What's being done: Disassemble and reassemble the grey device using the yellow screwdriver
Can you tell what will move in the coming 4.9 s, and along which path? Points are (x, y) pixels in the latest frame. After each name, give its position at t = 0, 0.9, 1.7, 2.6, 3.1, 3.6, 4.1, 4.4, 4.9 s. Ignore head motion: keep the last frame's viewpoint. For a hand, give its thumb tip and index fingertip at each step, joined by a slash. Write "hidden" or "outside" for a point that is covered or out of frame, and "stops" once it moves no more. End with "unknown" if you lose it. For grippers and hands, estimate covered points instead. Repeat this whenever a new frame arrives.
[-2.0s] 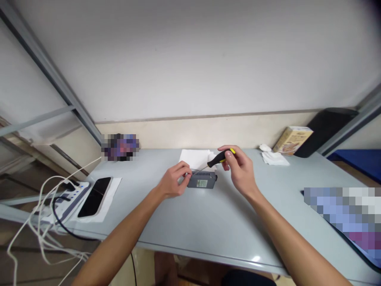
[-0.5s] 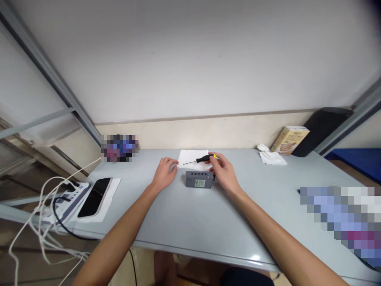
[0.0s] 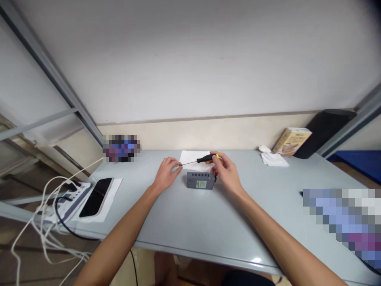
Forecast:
grey metal device: (201, 180) (201, 180) (201, 180) (201, 180) (203, 180) (201, 181) (195, 187) (195, 187) (199, 180)
yellow and black screwdriver: (203, 160) (204, 159) (205, 159) (208, 157) (210, 157) (212, 157) (214, 156) stops
left hand: (181, 167)/(182, 166) (180, 166)/(181, 167) (181, 166)/(182, 168) (183, 170)/(187, 165) (193, 177)/(195, 179) (193, 174)/(191, 174) (189, 172)/(191, 175) (186, 197)/(194, 177) (192, 189)/(193, 176)
right hand: (212, 155)/(209, 154) (213, 154)/(210, 154) (215, 153)/(212, 154) (220, 150)/(216, 153) (221, 150)/(218, 154) (223, 149)/(220, 153) (225, 147)/(222, 152) (227, 147)/(224, 152) (228, 146)/(225, 151)

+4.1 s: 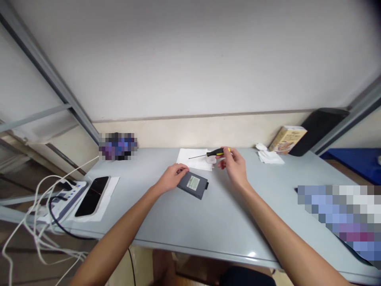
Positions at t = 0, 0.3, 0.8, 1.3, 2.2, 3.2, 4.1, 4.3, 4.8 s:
grey metal device: (193, 184) (193, 185) (197, 177) (196, 173) (193, 171) (195, 173) (198, 175) stops
yellow and black screwdriver: (213, 153) (214, 153) (215, 152) (218, 150) (229, 150) (228, 152) (227, 152) (230, 154) (229, 156)
left hand: (187, 170)/(189, 172) (185, 195)/(192, 174) (190, 187)/(191, 174) (189, 172)/(190, 171) (182, 161)/(186, 169) (188, 170)/(197, 167) (184, 177)/(205, 170) (183, 179)/(205, 169) (190, 176)/(205, 169)
right hand: (224, 145)/(221, 150) (226, 145)/(222, 150) (227, 144)/(224, 149) (231, 143)/(228, 147) (245, 142)/(240, 146) (241, 143)/(235, 143) (229, 144)/(228, 139) (237, 140)/(233, 147) (238, 142)/(232, 149)

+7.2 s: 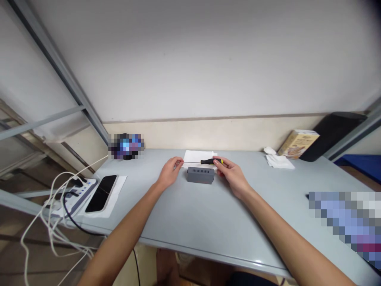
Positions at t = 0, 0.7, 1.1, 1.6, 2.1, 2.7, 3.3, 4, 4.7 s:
yellow and black screwdriver: (206, 161) (207, 159) (206, 160) (207, 160) (207, 159) (208, 158) (216, 153) (217, 158) (214, 157)
left hand: (181, 162)/(183, 163) (183, 157)/(181, 159) (183, 157)/(181, 159) (184, 158)/(182, 159) (184, 158)/(183, 159) (185, 159)/(184, 159) (182, 157)/(184, 157) (190, 167)/(190, 168) (191, 168)/(190, 169)
right hand: (213, 160)/(211, 158) (215, 158)/(212, 158) (215, 159)/(212, 158) (216, 158)/(213, 158) (216, 158)/(214, 155) (218, 157)/(216, 154) (227, 152)/(225, 150) (226, 152)/(224, 151) (219, 154)/(220, 146)

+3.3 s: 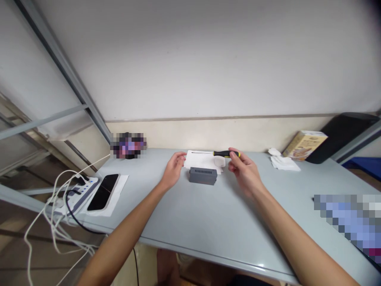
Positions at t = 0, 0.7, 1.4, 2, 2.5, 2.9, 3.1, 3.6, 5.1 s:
grey metal device: (203, 176) (203, 176) (203, 176) (202, 175) (202, 176) (203, 176) (204, 176) (205, 177) (204, 185)
yellow and black screwdriver: (219, 153) (219, 159) (217, 158) (206, 152) (236, 158) (240, 160) (239, 161) (238, 161) (227, 184)
left hand: (184, 157)/(186, 157) (192, 167)/(192, 168) (193, 168)/(193, 169) (193, 168)/(193, 169) (194, 169)/(194, 170) (198, 174)/(196, 169) (198, 174)/(194, 169) (199, 178)/(195, 171) (199, 178)/(201, 177)
right hand: (230, 153)/(228, 150) (229, 153)/(227, 151) (222, 154)/(223, 146) (204, 147)/(204, 141) (249, 148)/(241, 154) (250, 149)/(245, 156) (248, 149)/(243, 157) (246, 150)/(242, 157) (220, 173)/(226, 179)

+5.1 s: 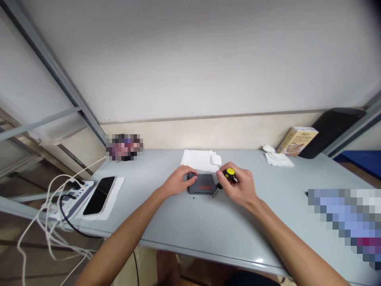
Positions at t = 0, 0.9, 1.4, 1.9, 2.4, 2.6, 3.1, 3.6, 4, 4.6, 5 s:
yellow and black screwdriver: (223, 183) (213, 179) (219, 170) (221, 167) (223, 167) stops
left hand: (196, 177)/(198, 176) (196, 175)/(200, 177) (199, 179)/(200, 180) (199, 181)/(199, 182) (199, 179)/(200, 180) (194, 172)/(195, 175) (184, 169)/(185, 169) (184, 167)/(185, 167) (187, 166)/(189, 166) stops
right hand: (216, 172)/(223, 178) (212, 168)/(214, 173) (225, 156)/(224, 164) (228, 154)/(226, 162) stops

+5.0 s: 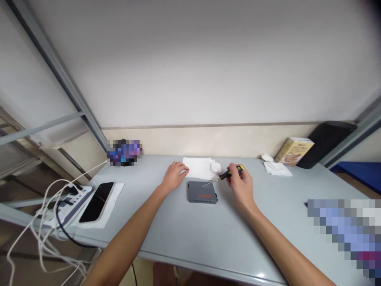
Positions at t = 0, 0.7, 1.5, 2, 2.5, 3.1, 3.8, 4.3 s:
grey metal device: (202, 191) (202, 191) (201, 195) (201, 201) stops
left hand: (187, 171)/(190, 172) (191, 173)/(193, 177) (196, 187)/(200, 185) (196, 186)/(203, 188) (198, 185)/(202, 186) (194, 186)/(199, 188) (195, 187)/(198, 188) (198, 190)/(201, 190)
right hand: (230, 163)/(228, 170) (233, 161)/(231, 169) (235, 160)/(233, 169) (233, 161)/(231, 169) (225, 165)/(223, 170) (222, 165)/(220, 171) (221, 165)/(220, 172) (225, 164)/(228, 175)

